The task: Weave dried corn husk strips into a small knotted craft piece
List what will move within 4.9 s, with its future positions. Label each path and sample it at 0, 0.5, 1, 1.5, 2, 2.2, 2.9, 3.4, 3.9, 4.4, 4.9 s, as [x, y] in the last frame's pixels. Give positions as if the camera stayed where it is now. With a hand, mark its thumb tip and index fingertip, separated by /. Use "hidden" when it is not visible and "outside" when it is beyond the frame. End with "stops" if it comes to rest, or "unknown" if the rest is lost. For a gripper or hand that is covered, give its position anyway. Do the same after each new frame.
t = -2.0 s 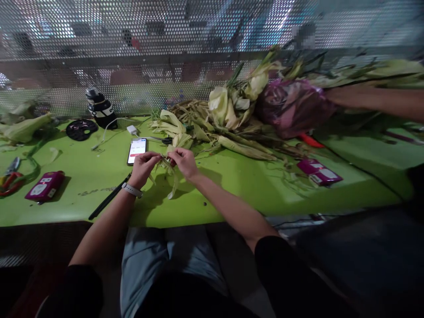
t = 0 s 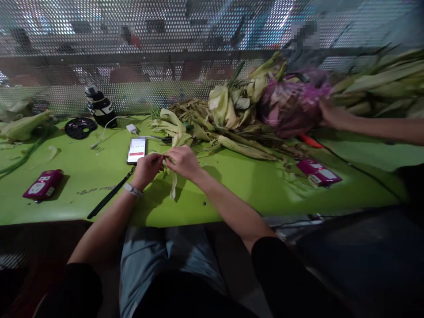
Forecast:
left hand: [165, 159]/[164, 161] [165, 158]/[165, 161] [163, 158]/[163, 161] [164, 154]/[162, 157] [162, 153]/[162, 159] [162, 154]/[160, 159] [162, 153]/[160, 158] [164, 155]/[162, 159] [163, 153]/[160, 160] [156, 149]/[157, 154] [162, 152]/[158, 162]
right hand: [166, 159]/[164, 159] [166, 158]/[164, 157] [166, 159]/[166, 158] [167, 155]/[165, 155] [169, 153]/[161, 150] [168, 157]/[161, 154] [172, 149]/[169, 144] [161, 160]/[167, 160] [160, 164]/[165, 164] [160, 164]/[161, 167] [162, 163]/[165, 165]

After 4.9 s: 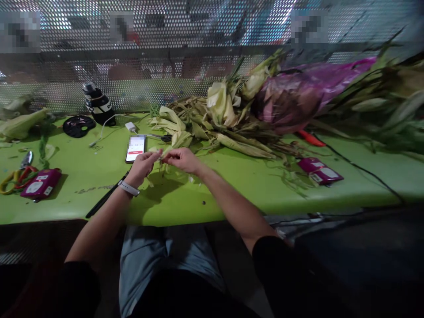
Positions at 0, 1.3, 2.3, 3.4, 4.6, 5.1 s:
left hand: [161, 151]/[157, 160] [166, 156]/[161, 163] [154, 146]/[153, 151] [159, 151]/[159, 156] [157, 155]/[154, 149] [161, 157]/[163, 156]
right hand: [161, 162]/[164, 164] [164, 146]/[163, 151] [157, 168]/[158, 168] [160, 153]/[166, 158] [163, 161]/[166, 161] [168, 144]/[172, 147]

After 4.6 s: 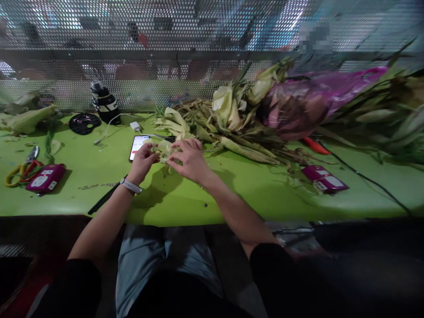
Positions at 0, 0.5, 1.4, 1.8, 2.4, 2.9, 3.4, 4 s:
small woven bunch of corn husk strips: [163, 153] [170, 158] [169, 156] [172, 157] [174, 157] [175, 158] [171, 155] [171, 156]
left hand: [160, 155]/[158, 149] [165, 158]/[166, 156] [164, 154]/[159, 155] [166, 156]/[163, 156] [174, 166]/[174, 170] [168, 157]/[165, 162] [164, 153]/[159, 161] [165, 152]/[162, 159]
right hand: [167, 161]/[169, 161] [173, 145]/[176, 148] [177, 166]/[179, 152] [186, 153]/[191, 155] [169, 148]/[170, 149] [179, 144]/[181, 152] [187, 142]/[189, 136] [184, 144]/[183, 135]

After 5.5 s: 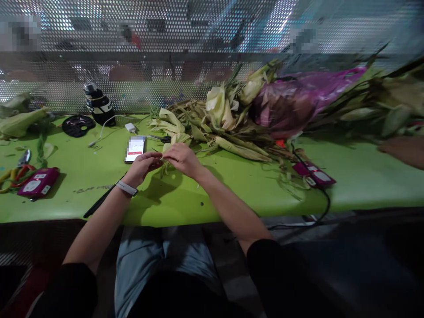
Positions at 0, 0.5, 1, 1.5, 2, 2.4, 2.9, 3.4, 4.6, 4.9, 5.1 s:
small woven bunch of corn husk strips: [164, 160] [164, 160] [163, 160] [165, 161] [165, 158] [165, 160] [168, 157] [166, 153] [168, 157] [168, 157] [171, 153]
left hand: [159, 160]/[161, 156] [164, 161]/[160, 156] [164, 162]/[160, 154] [164, 162]/[160, 155] [163, 162]/[161, 153] [166, 163]/[163, 154] [160, 154]/[155, 151] [156, 155]/[154, 150] [165, 160]/[163, 157] stops
right hand: [164, 158]/[162, 159] [167, 156]/[164, 157] [166, 158]/[164, 158] [166, 157]/[163, 157] [168, 153]/[163, 148] [167, 156]/[162, 148] [182, 140]/[181, 141] [174, 152]/[174, 150] [165, 161]/[166, 155] [167, 159]/[164, 146] [175, 151]/[170, 137]

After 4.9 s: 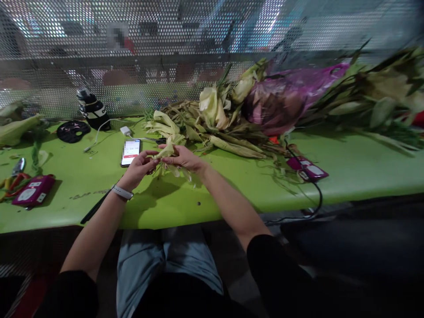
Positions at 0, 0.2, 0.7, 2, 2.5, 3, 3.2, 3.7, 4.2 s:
left hand: [159, 162]/[158, 156] [158, 164]/[158, 158] [157, 158]/[160, 160] [163, 162]/[162, 169] [161, 160]/[163, 169] [155, 156]/[156, 160] [158, 160]/[156, 160] [163, 167]/[161, 165] [157, 159]/[158, 162]
right hand: [162, 161]/[158, 148] [169, 153]/[164, 139] [162, 161]/[156, 149] [158, 163]/[171, 168] [162, 151]/[170, 157] [160, 161]/[167, 167] [160, 161]/[167, 166] [173, 153]/[179, 158] [167, 157]/[167, 165]

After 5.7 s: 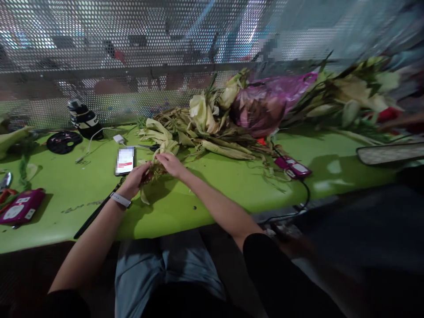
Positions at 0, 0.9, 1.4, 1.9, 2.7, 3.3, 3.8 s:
left hand: [154, 164]/[153, 172] [166, 178]/[162, 181] [155, 164]/[151, 178] [157, 166]/[154, 172] [152, 163]/[152, 169] [154, 165]/[149, 175] [152, 163]/[152, 168]
right hand: [155, 155]/[155, 162] [155, 156]/[159, 156] [152, 160]/[155, 163] [158, 155]/[160, 158] [150, 172]/[149, 171] [152, 177]/[156, 179] [158, 167]/[164, 173]

